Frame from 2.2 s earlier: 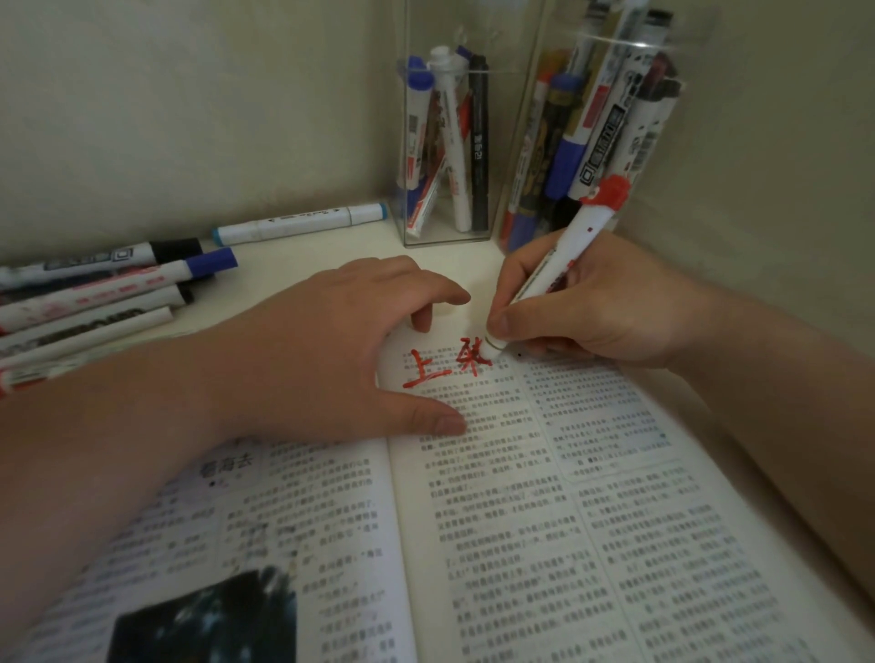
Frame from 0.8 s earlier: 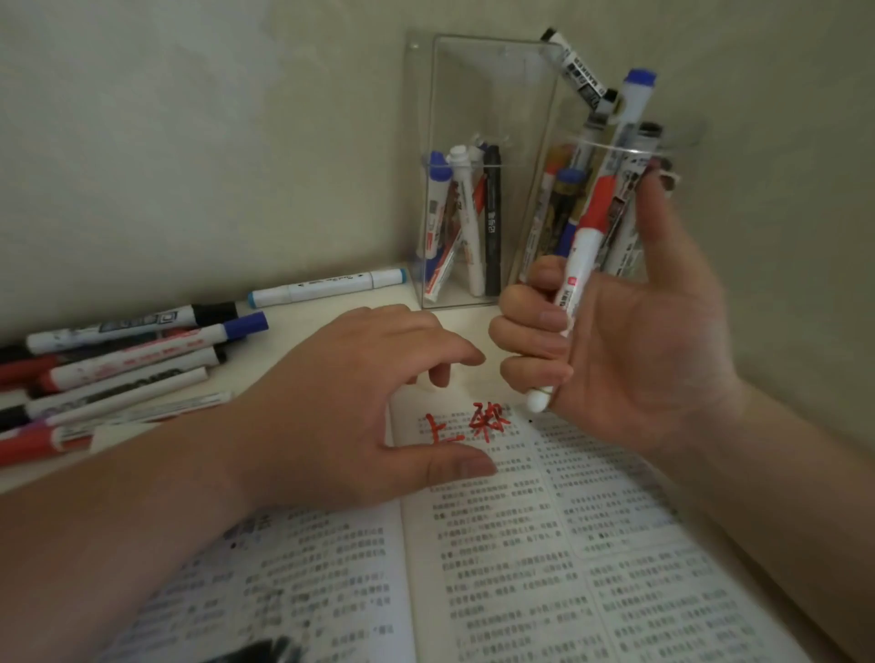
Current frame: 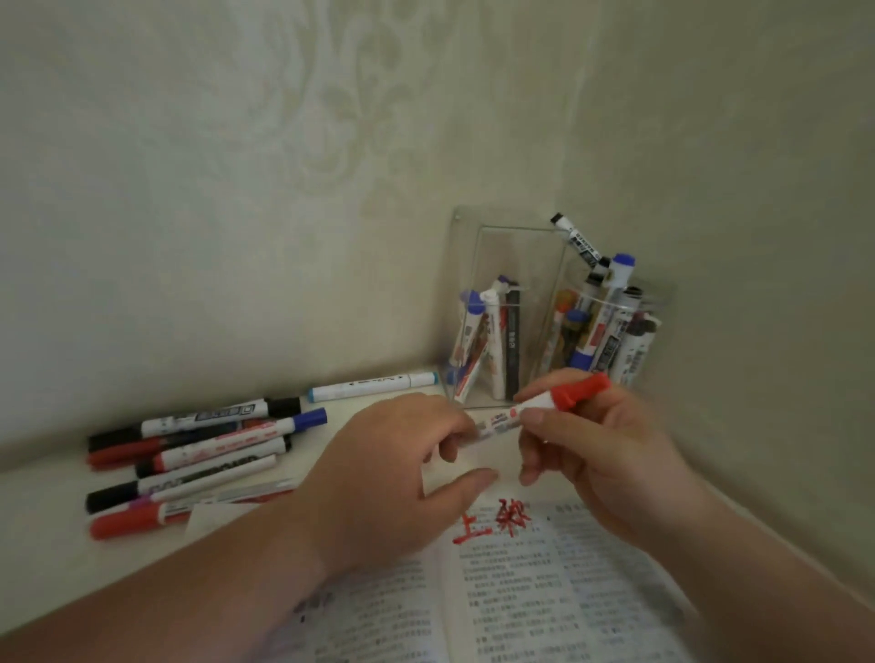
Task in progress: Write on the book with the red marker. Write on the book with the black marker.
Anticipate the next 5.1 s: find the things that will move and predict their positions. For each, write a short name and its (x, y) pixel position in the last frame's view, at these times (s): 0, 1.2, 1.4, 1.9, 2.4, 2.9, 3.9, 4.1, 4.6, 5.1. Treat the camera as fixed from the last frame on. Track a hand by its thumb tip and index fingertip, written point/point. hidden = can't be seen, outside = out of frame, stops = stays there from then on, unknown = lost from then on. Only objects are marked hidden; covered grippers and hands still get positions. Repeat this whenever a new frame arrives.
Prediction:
white marker with red end: (530, 410) (589, 318) (548, 271) (504, 325) stops
black whiteboard marker: (584, 247) (584, 247) (584, 247) (584, 247) (584, 247) (743, 143) (561, 429) (589, 415) (607, 440) (601, 447)
black marker cap: hidden (647, 285) (647, 285) (647, 285) (647, 285) (682, 239) (498, 430) (466, 463) (474, 459) (484, 475)
left hand: (491, 467)/(474, 453) (534, 163)/(509, 159) (536, 152)/(512, 165) (532, 184)/(508, 184) (522, 295)/(521, 268) (503, 453)/(500, 419) (536, 456)/(546, 452) (535, 476)/(528, 436) (464, 471)/(508, 461) (498, 476)/(526, 445)
right hand: (514, 422)/(517, 406) (619, 307)/(637, 303) (572, 244)/(577, 234) (653, 214)/(661, 221) (587, 223)/(594, 222) (764, 70)/(771, 57) (531, 433)/(525, 431) (561, 410)/(571, 423) (562, 478)/(573, 467) (553, 482)/(568, 488)

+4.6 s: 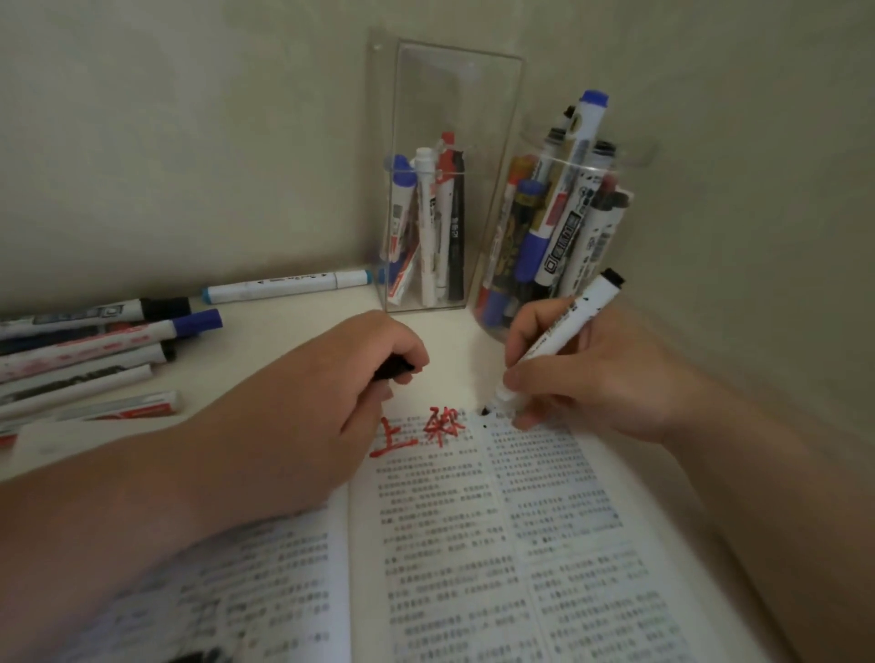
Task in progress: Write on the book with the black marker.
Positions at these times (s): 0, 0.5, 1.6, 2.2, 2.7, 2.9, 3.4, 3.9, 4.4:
black whiteboard marker: (554, 340) (546, 349) (631, 298) (569, 331) (559, 316) (545, 333) (552, 335) (548, 340) (526, 336)
black marker cap: (392, 366) (404, 384) (405, 382) (409, 387) (415, 397) (414, 398) (413, 405) (412, 408) (435, 439)
left hand: (382, 381)/(433, 367) (420, 385)/(456, 348) (423, 393)/(440, 371) (431, 393)/(440, 364) (428, 419)/(454, 335) (426, 420)/(452, 341) (428, 426)/(454, 345) (439, 431)/(457, 355) (465, 468)/(487, 307)
right hand: (499, 385)/(513, 372) (489, 389)/(504, 395) (569, 341)/(592, 341) (513, 368)/(525, 367) (504, 356)/(530, 362) (490, 366)/(522, 371) (501, 371)/(535, 376) (505, 385)/(546, 379) (458, 389)/(477, 387)

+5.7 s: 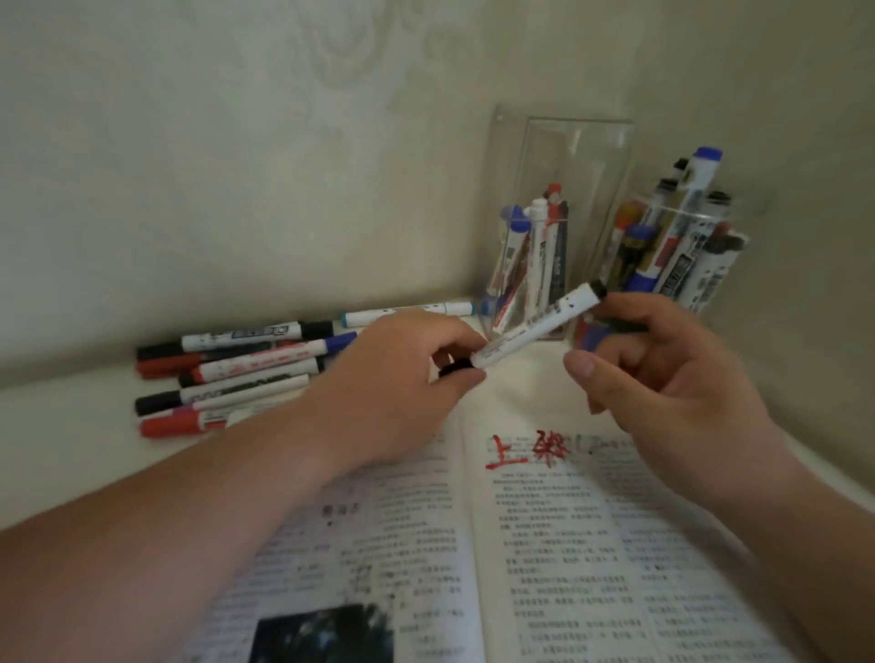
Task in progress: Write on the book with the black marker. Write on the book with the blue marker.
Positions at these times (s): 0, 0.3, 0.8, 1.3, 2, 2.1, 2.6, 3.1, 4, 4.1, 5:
black whiteboard marker: (530, 329) (411, 307) (404, 325) (411, 328) stops
black marker cap: (457, 368) (361, 315) (362, 324) (363, 333) stops
blue marker with gold label: (675, 223) (675, 223) (675, 223) (675, 223) (614, 245) (562, 301) (549, 345) (653, 302) (655, 383) (650, 392) (715, 370)
blue marker cap: (641, 283) (641, 283) (641, 283) (641, 283) (536, 317) (483, 365) (479, 385) (485, 387) (516, 415) stops
left hand: (488, 372)/(498, 357) (376, 314)/(379, 312) (352, 320)/(372, 314) (499, 354)/(504, 359) (555, 366)/(560, 293) (561, 375)/(562, 323) (549, 364)/(572, 347) (558, 388)/(562, 356) (533, 429)/(539, 405) (536, 428)/(540, 404) (547, 436)/(551, 406)
right hand: (581, 357)/(582, 304) (549, 384)/(551, 341) (563, 359)/(570, 337) (724, 132)/(751, 125) (680, 99)/(695, 165) (611, 221)/(614, 264) (545, 364)/(549, 351) (630, 287)/(627, 311) (591, 404)/(617, 416) (593, 418)/(621, 427) (649, 394)/(676, 396)

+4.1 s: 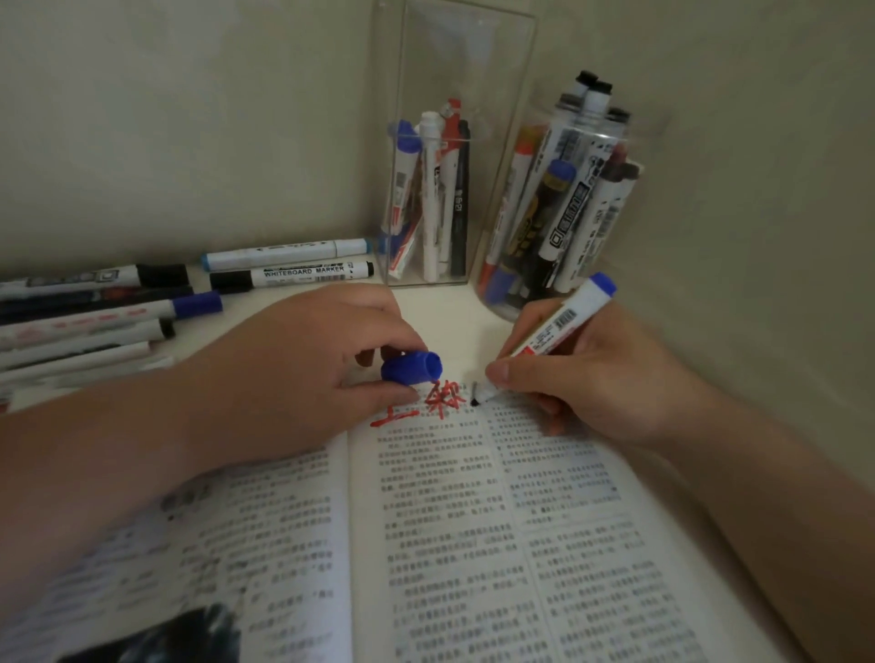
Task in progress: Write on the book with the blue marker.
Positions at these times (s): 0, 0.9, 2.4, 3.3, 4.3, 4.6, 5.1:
blue marker with gold label: (547, 335) (610, 310) (560, 340) (504, 309) (468, 306) (467, 306) (308, 275)
blue marker cap: (412, 368) (412, 371) (415, 369) (439, 396) (426, 393) (353, 340) (263, 276)
left hand: (425, 380)/(434, 353) (436, 387)/(444, 354) (423, 391)/(441, 352) (448, 413)/(468, 238) (441, 388)/(463, 261) (431, 374)/(443, 313) (273, 269)/(281, 259)
right hand: (488, 365)/(516, 372) (546, 337)/(572, 338) (498, 377)/(518, 377) (452, 360)/(456, 338) (421, 348)/(427, 353) (408, 341)/(419, 323) (462, 328)/(472, 318)

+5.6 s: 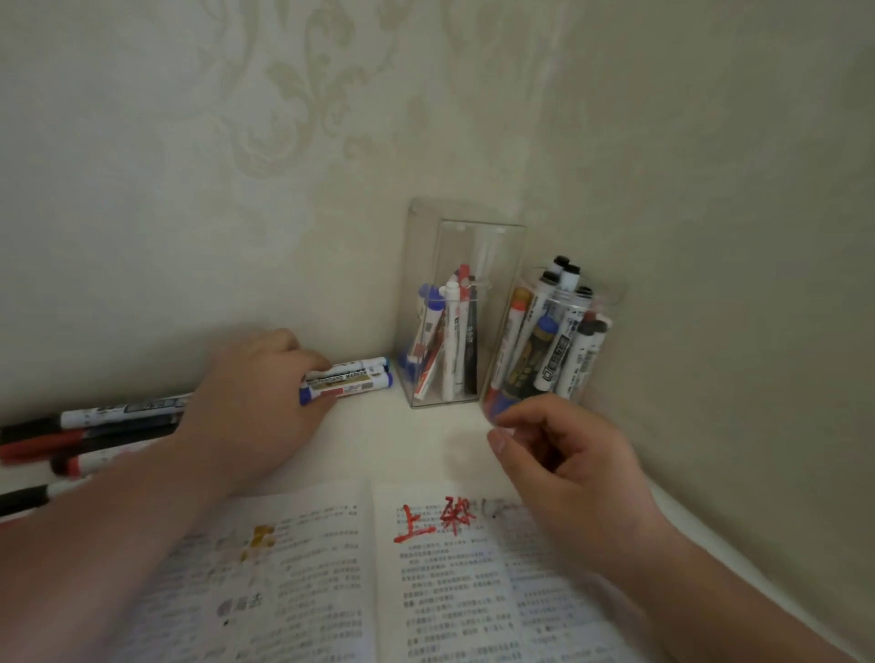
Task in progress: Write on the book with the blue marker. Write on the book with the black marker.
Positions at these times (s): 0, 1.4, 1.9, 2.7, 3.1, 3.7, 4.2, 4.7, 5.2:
blue marker with gold label: (335, 384) hidden (355, 427) stops
blue marker cap: (305, 394) (293, 419) stops
slim white marker with black ends: (565, 288) (591, 242) (520, 354) (504, 410) (546, 447) (550, 444) (603, 413) (587, 429) (593, 418)
slim black marker cap: hidden (532, 267) (432, 368) (399, 449) (409, 447) (415, 484) (427, 479) (429, 485) (434, 495)
left hand: (336, 382)/(332, 379) (435, 458)/(457, 401) (432, 415)/(390, 389) (460, 451)/(472, 401) (413, 461)/(452, 428) (442, 503)/(453, 482) (433, 479)/(463, 466) (443, 493)/(462, 474) (454, 513)/(454, 492)
right hand: (493, 437)/(494, 437) (620, 192)/(625, 224) (595, 321)/(576, 345) (493, 394)/(495, 411) (519, 471)/(502, 468) (495, 476)/(514, 483) (561, 449)/(580, 453) (555, 465)/(584, 461) (542, 456)/(567, 454)

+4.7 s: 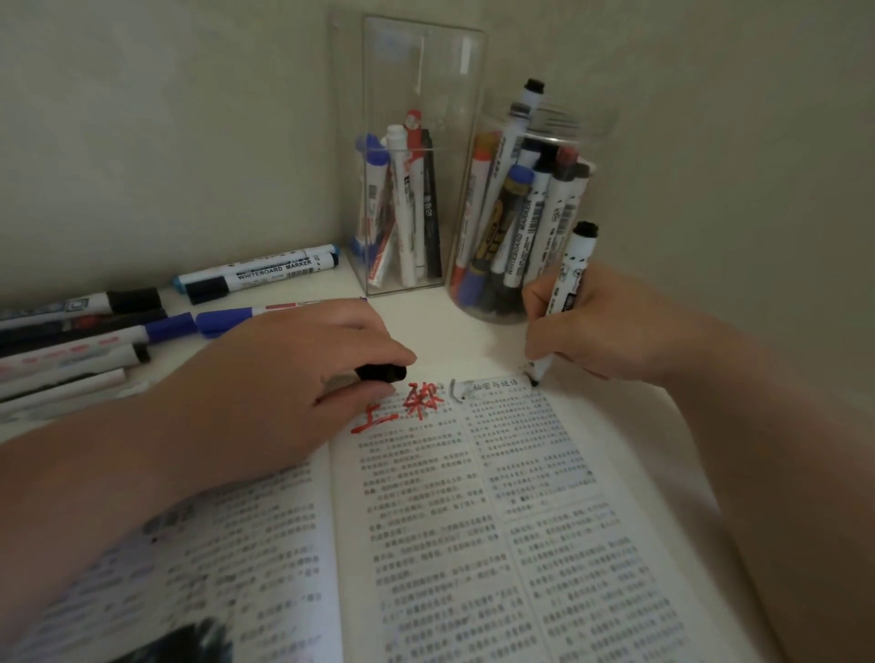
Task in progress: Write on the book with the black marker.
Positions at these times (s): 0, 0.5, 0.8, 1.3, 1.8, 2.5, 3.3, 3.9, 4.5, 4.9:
slim white marker with black ends: (562, 298) (569, 283) (537, 309) (532, 302) (534, 305) (541, 335) (564, 279) (459, 323) (409, 316) (361, 276)
slim black marker cap: (381, 372) (387, 381) (387, 382) (383, 380) (382, 381) (383, 382) (392, 385) (398, 397) (387, 401) (280, 286)
left hand: (396, 377)/(420, 358) (409, 397)/(412, 377) (408, 394)/(414, 374) (402, 395)/(406, 378) (402, 395)/(405, 373) (403, 395)/(404, 374) (407, 403)/(434, 355) (426, 420)/(430, 320) (418, 418)/(423, 292) (298, 295)/(307, 273)
right hand: (527, 342)/(558, 332) (511, 331)/(539, 325) (483, 352)/(492, 356) (485, 351)/(507, 354) (492, 352)/(514, 353) (481, 394)/(482, 381) (486, 335)/(503, 334) (396, 373)/(396, 379) (373, 340)/(370, 348) (438, 284)/(449, 263)

